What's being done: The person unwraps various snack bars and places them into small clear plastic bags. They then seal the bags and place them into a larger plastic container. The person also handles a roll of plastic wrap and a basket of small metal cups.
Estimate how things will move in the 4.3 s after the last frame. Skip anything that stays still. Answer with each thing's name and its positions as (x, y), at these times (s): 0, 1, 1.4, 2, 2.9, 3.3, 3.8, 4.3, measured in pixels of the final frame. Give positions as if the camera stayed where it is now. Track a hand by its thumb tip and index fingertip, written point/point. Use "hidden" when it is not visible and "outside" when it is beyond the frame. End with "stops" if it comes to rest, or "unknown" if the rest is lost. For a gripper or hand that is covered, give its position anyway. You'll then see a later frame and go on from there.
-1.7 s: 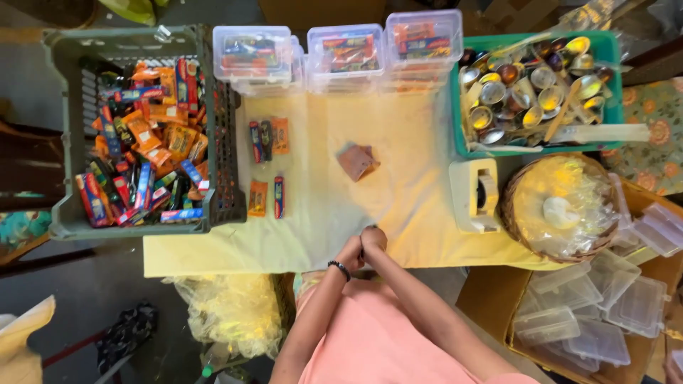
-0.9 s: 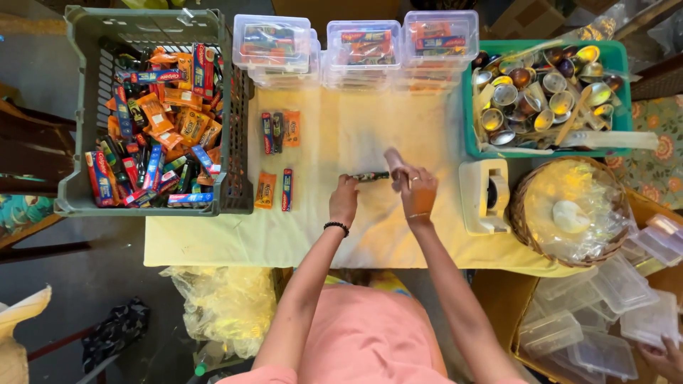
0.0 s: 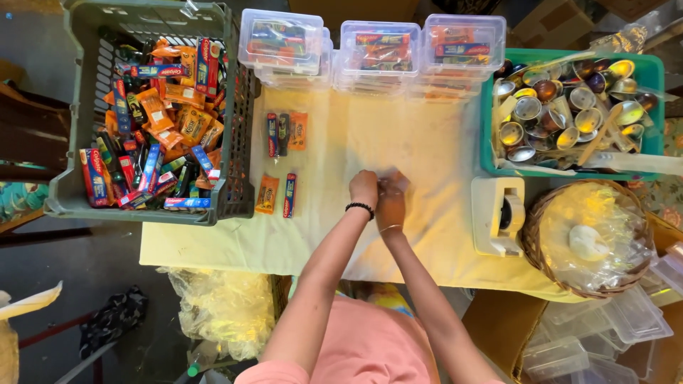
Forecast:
small pink cloth: (395, 179) (394, 180) (400, 177) (391, 179) (395, 179) (398, 186) (389, 188) (407, 200)
small dark green bottle: (380, 186) (378, 195) (379, 191) (384, 199) (394, 214) stops
left hand: (368, 183)/(370, 184) (363, 188)/(366, 186) (365, 188)/(367, 186) (365, 188)/(368, 187) (389, 216)/(392, 228) (392, 225)/(400, 213) (392, 226)/(389, 201) (404, 233)/(399, 210)
right hand: (380, 193)/(380, 185) (393, 201)/(389, 190) (389, 200)/(386, 187) (388, 202)/(384, 191) (398, 176)/(410, 161) (410, 179)/(403, 178) (405, 185)/(391, 185) (420, 186)/(395, 184)

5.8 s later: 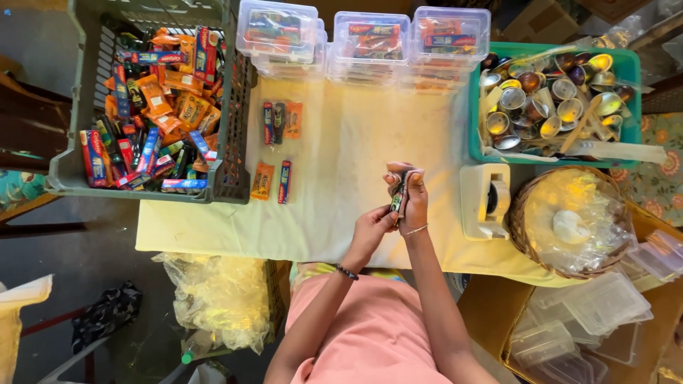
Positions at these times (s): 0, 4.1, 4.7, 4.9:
small pink cloth: (404, 188) (392, 194) stops
left hand: (391, 212)/(396, 209) (483, 268)/(534, 210) (381, 211)/(379, 217) (377, 210)/(380, 220)
right hand: (416, 174)/(401, 164) (405, 175)/(392, 171) (406, 175)/(382, 179) (389, 184)/(385, 172)

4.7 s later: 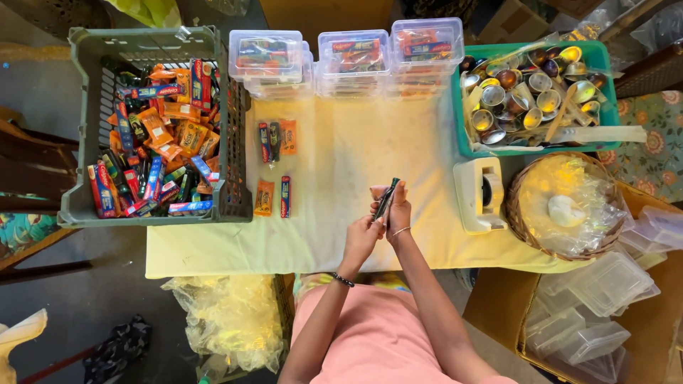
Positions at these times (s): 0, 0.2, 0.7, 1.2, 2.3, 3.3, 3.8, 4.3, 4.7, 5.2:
small pink cloth: (386, 205) (386, 200) (379, 194) (387, 196) (369, 200) (349, 229) (353, 212) (334, 197) (331, 187) (326, 179)
small dark green bottle: (384, 201) (385, 200) (383, 202) (385, 203) (367, 203) (341, 219) (315, 212) (309, 194) (303, 177) hidden
left hand: (380, 219)/(379, 226) (376, 219)/(380, 229) (379, 217)/(373, 227) (384, 220)/(380, 235) (367, 212)/(363, 218) (333, 233)/(363, 217) (328, 190)/(343, 193) (324, 190)/(344, 178) (324, 182)/(340, 168) (321, 175)/(339, 160)
right hand: (401, 182)/(377, 189) (386, 192)/(380, 181) (376, 191)/(372, 186) (394, 183)/(391, 184) (375, 192)/(361, 185) (374, 211)/(350, 219) (338, 223)/(361, 200) (360, 211)/(364, 191) (335, 194)/(341, 174) (322, 186)/(336, 160)

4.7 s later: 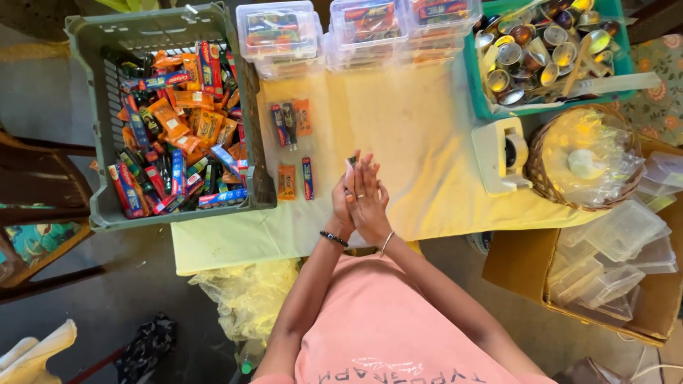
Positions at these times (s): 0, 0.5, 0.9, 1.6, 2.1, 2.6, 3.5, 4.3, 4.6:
small pink cloth: (351, 174) (355, 167) hidden hidden hidden hidden hidden (375, 165) (377, 158)
small dark green bottle: (353, 169) hidden hidden (366, 198) (367, 197) (278, 237) stops
small red and blue toothpaste box: (307, 178) (307, 178) (307, 178) (307, 178) (307, 178) (308, 176) (384, 197) (386, 189) (390, 190)
left hand: (352, 170)/(365, 154) (349, 164)/(365, 146) (344, 171)/(360, 159) (359, 177)/(372, 168) (362, 181)/(376, 173) (313, 182)/(298, 173) (371, 181)/(386, 173) (370, 176)/(375, 162) (372, 176)/(378, 164)
right hand: (356, 181)/(361, 160) (351, 175)/(363, 146) (348, 183)/(356, 151) (362, 155)/(373, 130) (370, 142)/(366, 142) (386, 196)/(381, 198) (374, 152)/(381, 125) (380, 176)/(378, 153) (378, 172)/(374, 151)

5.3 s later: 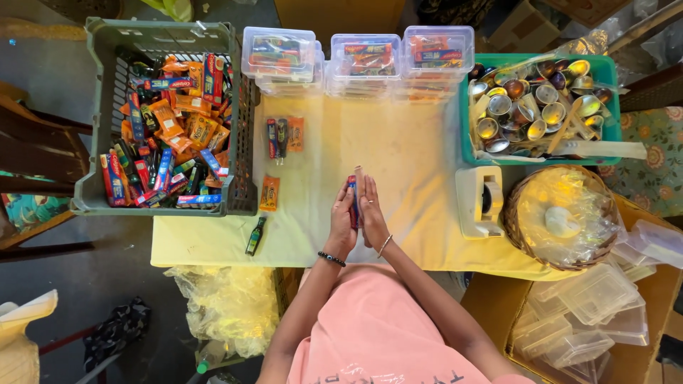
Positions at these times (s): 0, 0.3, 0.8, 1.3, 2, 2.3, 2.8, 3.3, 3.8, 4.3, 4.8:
small pink cloth: (359, 187) (360, 167) (354, 162) (312, 210) (347, 189) (360, 209) (355, 177) (350, 166) (356, 175) (351, 176) (357, 183)
small red and blue toothpaste box: (352, 201) (356, 205) (348, 206) (320, 199) (327, 194) (344, 174) (346, 164) (340, 173) (342, 177) (342, 172) (338, 181)
left hand: (347, 188)/(353, 175) (350, 190)/(357, 181) (340, 192)/(351, 184) (314, 190)/(329, 190) (327, 188)/(331, 172) (345, 179)/(346, 162) (334, 169)/(335, 165) (334, 172)/(335, 175) (332, 178)/(334, 176) (332, 180)/(333, 172) (330, 188)/(336, 175)
right hand: (365, 195)/(369, 175) (366, 177)/(373, 157) (357, 171)/(365, 154) (327, 212)/(316, 207) (350, 187)/(351, 177) (366, 204)/(367, 195) (355, 186)/(352, 164) (359, 194)/(342, 168) (359, 205)/(350, 173) (354, 206)/(341, 176) (360, 210)/(349, 179)

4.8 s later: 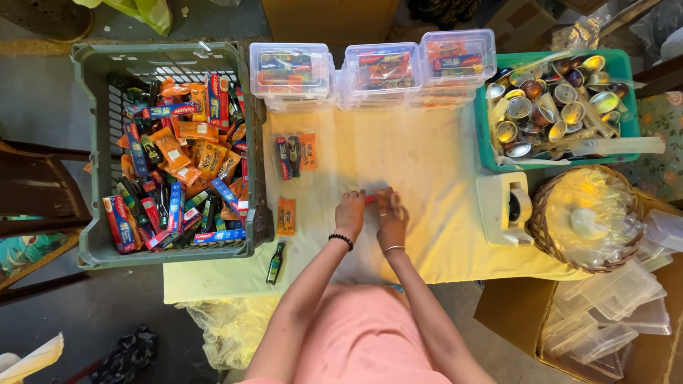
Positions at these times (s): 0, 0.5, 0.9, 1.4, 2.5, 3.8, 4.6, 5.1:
small pink cloth: (385, 196) (382, 199) (386, 202) (382, 202) (380, 207) (381, 201) (379, 199) (371, 200)
right hand: (390, 224)/(378, 194) (389, 221)/(375, 194) (391, 227)/(385, 196) (387, 219)/(377, 198) (389, 221)/(382, 199) (380, 219)/(369, 196) (378, 216)/(372, 191) (381, 221)/(366, 197)

